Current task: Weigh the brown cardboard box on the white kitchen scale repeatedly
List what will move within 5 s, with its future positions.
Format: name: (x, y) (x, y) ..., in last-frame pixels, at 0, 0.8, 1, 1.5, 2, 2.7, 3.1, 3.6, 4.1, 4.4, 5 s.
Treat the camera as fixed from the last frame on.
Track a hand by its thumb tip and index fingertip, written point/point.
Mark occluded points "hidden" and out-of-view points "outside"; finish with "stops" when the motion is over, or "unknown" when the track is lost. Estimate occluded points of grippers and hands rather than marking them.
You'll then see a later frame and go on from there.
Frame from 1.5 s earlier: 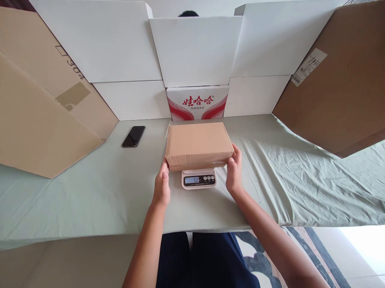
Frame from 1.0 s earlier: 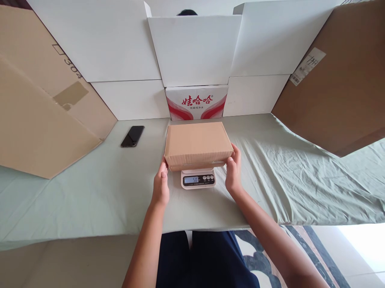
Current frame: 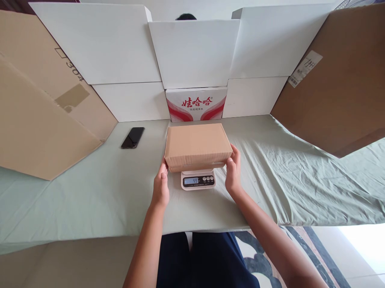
small brown cardboard box: (198, 146) (198, 146) (198, 146) (197, 147) (196, 125) (193, 129) stops
left hand: (162, 172)/(166, 155) (162, 172)/(167, 155) (162, 172)/(166, 155) (164, 172)/(168, 155) (163, 144)/(169, 137) (169, 137)/(173, 132) (169, 137)/(173, 132) (164, 137)/(166, 132) (165, 137)/(168, 132) stops
right hand: (229, 157)/(228, 146) (229, 157)/(228, 146) (230, 157)/(228, 146) (228, 158)/(227, 147) (219, 140)/(222, 130) (210, 136)/(213, 129) (209, 137)/(213, 129) (213, 136)/(218, 128) (212, 136)/(216, 128) (211, 137)/(215, 128) (210, 138)/(210, 129)

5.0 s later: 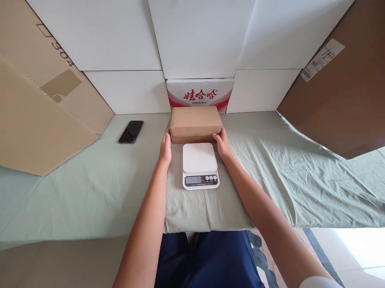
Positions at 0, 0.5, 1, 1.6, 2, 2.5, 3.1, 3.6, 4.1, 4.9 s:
small brown cardboard box: (196, 125) (196, 124) (195, 124) (201, 125) (202, 139) (202, 142) (202, 145) stops
left hand: (166, 132)/(171, 127) (169, 133)/(174, 128) (171, 135)/(175, 129) (168, 158)/(171, 137) (168, 176)/(171, 152) (169, 175)/(170, 152) (171, 173)/(172, 153) (144, 173)/(138, 153) (144, 171)/(143, 152) (148, 171)/(153, 152)
right hand: (214, 135)/(214, 125) (213, 135)/(213, 126) (211, 136)/(214, 123) (219, 153)/(233, 129) (223, 167)/(238, 143) (222, 165)/(239, 142) (222, 164)/(235, 144) (253, 156)/(260, 141) (255, 153)/(253, 145) (243, 153)/(240, 145)

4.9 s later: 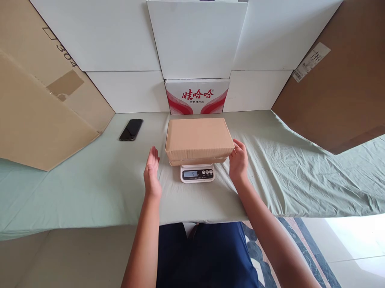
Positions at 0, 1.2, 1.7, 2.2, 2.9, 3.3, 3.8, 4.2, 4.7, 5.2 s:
small brown cardboard box: (199, 142) (199, 142) (199, 142) (199, 142) (199, 142) (200, 141) (199, 141) (201, 112) (193, 119) (194, 122)
left hand: (148, 164)/(153, 148) (151, 164)/(157, 148) (155, 164)/(160, 148) (156, 164)/(161, 148) (158, 165)/(163, 148) (159, 166)/(165, 149) (164, 165)/(169, 150) (166, 131)/(171, 124) (168, 128)/(173, 127) (168, 127)/(171, 124)
right hand: (237, 148)/(234, 141) (232, 149)/(228, 141) (231, 149)/(228, 141) (231, 149)/(228, 141) (235, 148)/(231, 140) (233, 150)/(232, 140) (223, 156)/(223, 147) (222, 130)/(226, 120) (210, 128)/(214, 121) (216, 127)/(219, 121)

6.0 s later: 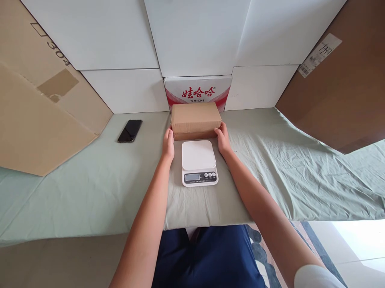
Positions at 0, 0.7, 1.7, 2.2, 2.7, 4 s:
small brown cardboard box: (196, 122) (195, 121) (202, 138) (200, 141) stops
left hand: (171, 128)/(176, 124) (170, 128)/(174, 123) (166, 171)/(169, 149) (163, 171)/(169, 152) (164, 170)/(170, 152) (149, 170)/(156, 150)
right hand: (215, 128)/(216, 122) (215, 129)/(215, 121) (222, 161)/(232, 137) (221, 162)/(231, 138) (221, 160)/(230, 139) (252, 146)/(248, 142)

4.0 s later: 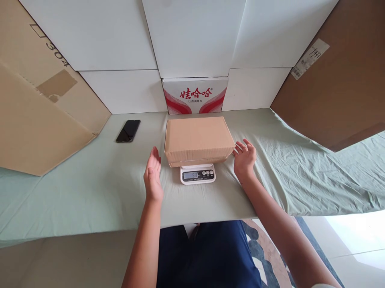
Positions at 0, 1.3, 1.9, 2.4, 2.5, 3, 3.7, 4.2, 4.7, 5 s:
left hand: (148, 167)/(154, 149) (150, 167)/(156, 148) (153, 166)/(158, 149) (153, 166)/(158, 149) (154, 166)/(158, 149) (158, 167)/(161, 149) (159, 167)/(161, 149) (159, 166)/(162, 149) (161, 166)/(165, 149) (161, 167)/(165, 149)
right hand: (248, 145)/(244, 141) (244, 144)/(238, 141) (241, 143)/(236, 142) (239, 145)/(234, 142) (238, 145)/(234, 142) (234, 147)/(231, 144) stops

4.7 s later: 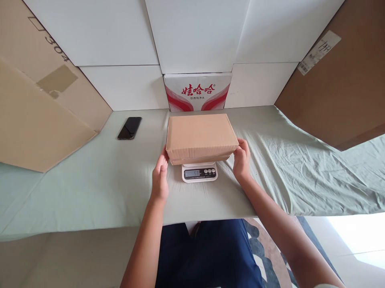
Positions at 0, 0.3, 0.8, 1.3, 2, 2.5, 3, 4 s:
small brown cardboard box: (201, 139) (201, 139) (200, 125) (193, 115) (194, 117) stops
left hand: (163, 164)/(166, 147) (163, 164)/(167, 147) (168, 147)/(172, 133) (168, 122)/(173, 123) stops
right hand: (236, 147)/(232, 143) (236, 147)/(232, 142) (226, 142)/(227, 134) (211, 123)/(213, 114) (213, 123)/(214, 117) (217, 123)/(219, 116) (214, 123)/(214, 117) (214, 123)/(213, 118)

